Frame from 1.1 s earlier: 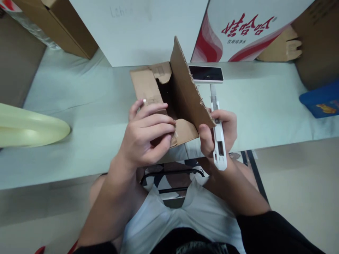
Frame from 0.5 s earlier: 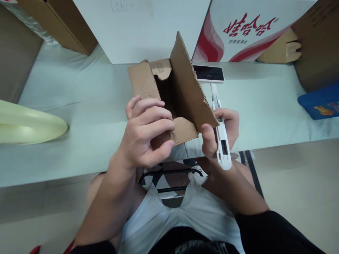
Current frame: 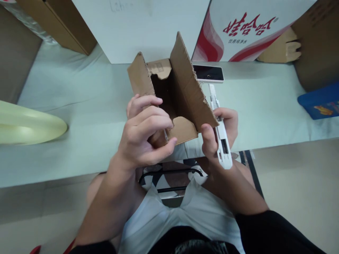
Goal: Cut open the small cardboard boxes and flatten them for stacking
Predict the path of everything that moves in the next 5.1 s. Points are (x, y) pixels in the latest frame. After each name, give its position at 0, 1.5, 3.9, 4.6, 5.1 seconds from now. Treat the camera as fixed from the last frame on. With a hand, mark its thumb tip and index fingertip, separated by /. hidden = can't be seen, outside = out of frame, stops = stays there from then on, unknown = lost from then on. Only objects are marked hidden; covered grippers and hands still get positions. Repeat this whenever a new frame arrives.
small brown cardboard box: (171, 95) (163, 95) hidden (123, 89) (157, 111)
white utility knife: (221, 133) (209, 132) (200, 120) (199, 118) hidden
left hand: (174, 136)/(169, 133) (175, 138)/(184, 124) unknown
right hand: (201, 126)/(206, 119) (183, 135)/(195, 121) (205, 124)/(200, 115) (176, 136)/(171, 120) (188, 134)/(179, 126)

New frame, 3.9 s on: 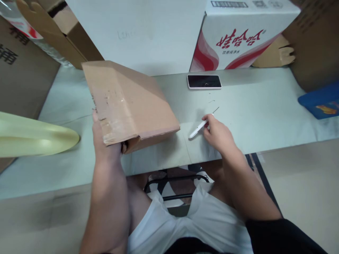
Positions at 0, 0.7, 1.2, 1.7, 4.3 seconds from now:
small brown cardboard box: hidden (130, 103) (160, 120) (165, 104) (176, 138)
right hand: (207, 129)/(201, 120) (179, 142)/(173, 127) (190, 140)/(181, 132) (202, 123)/(205, 119) (206, 116)/(215, 106)

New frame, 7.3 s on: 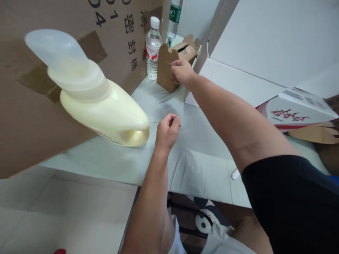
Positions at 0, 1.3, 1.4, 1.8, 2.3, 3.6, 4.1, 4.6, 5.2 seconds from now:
small taped cardboard box with handle flaps: (177, 65) (236, 158) (235, 158) (238, 148) (230, 147) (235, 151) (220, 140) (243, 122) (240, 132)
left hand: (179, 117)/(179, 123) (222, 121)/(211, 122) (212, 119)/(208, 121) (213, 126)/(210, 116) (227, 137)/(214, 111) (232, 139)/(226, 131) (209, 123)/(207, 117) unknown
right hand: (169, 69)/(167, 69) (290, 211)/(301, 219) (289, 214)/(299, 220) (280, 186)/(286, 178) (262, 176)/(278, 152) (271, 181)/(260, 158) (265, 168)/(247, 152) (256, 169)/(253, 145) (275, 165)/(257, 150)

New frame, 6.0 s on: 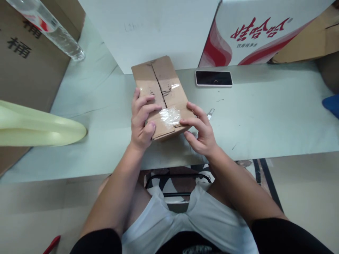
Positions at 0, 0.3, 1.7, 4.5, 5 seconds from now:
white utility knife: (208, 119) (208, 119) (223, 148) (207, 158) (202, 160)
small taped cardboard box with handle flaps: (163, 97) (164, 98) (169, 105) (166, 102) (166, 102)
left hand: (154, 123)/(162, 110) (152, 122)/(160, 109) (164, 132)/(172, 119) (185, 137)/(187, 141) (175, 136)/(174, 140)
right hand: (183, 133)/(178, 124) (196, 122)/(194, 114) (204, 134)/(198, 124) (183, 160)/(189, 160) (182, 157)/(186, 163)

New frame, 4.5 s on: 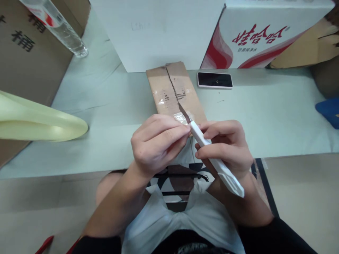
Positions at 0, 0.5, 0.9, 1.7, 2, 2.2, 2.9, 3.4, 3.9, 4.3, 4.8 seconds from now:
white utility knife: (212, 152) (209, 151) (207, 152) (207, 152) (207, 152) (206, 152) (211, 149) (211, 148) (218, 130) stops
left hand: (191, 132)/(194, 135) (182, 130)/(181, 134) (185, 131)/(186, 135) (191, 136)/(188, 135) (185, 134)/(186, 138) (184, 134)/(184, 138) (154, 123)/(166, 126) (155, 124)/(165, 120) (172, 131)/(169, 129) stops
right hand: (188, 154)/(194, 155) (187, 150)/(192, 157) (185, 150)/(187, 157) (189, 152)/(189, 159) (188, 153)/(190, 159) (188, 153)/(188, 158) (194, 143)/(196, 155) (193, 144)/(195, 153) (203, 127)/(204, 133) (202, 126)/(203, 132) (201, 127)/(202, 132)

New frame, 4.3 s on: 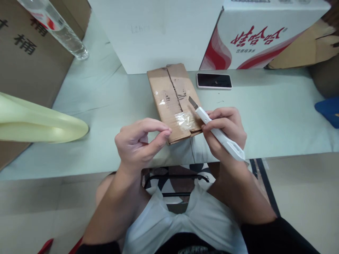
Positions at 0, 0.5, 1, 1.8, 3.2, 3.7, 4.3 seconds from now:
white utility knife: (216, 131) (216, 130) (215, 130) (215, 131) (245, 120) (235, 135) (230, 138)
left hand: (171, 132)/(171, 131) (171, 134)/(169, 129) (167, 132)/(175, 132) (219, 239)/(204, 233) (183, 142)/(186, 124) (185, 145)/(186, 123) (186, 146)/(185, 124)
right hand: (202, 126)/(203, 132) (201, 127)/(202, 132) (201, 126)/(202, 131) (202, 126)/(201, 131) (216, 116)/(207, 103) (200, 118)/(201, 123) (195, 122)/(197, 127)

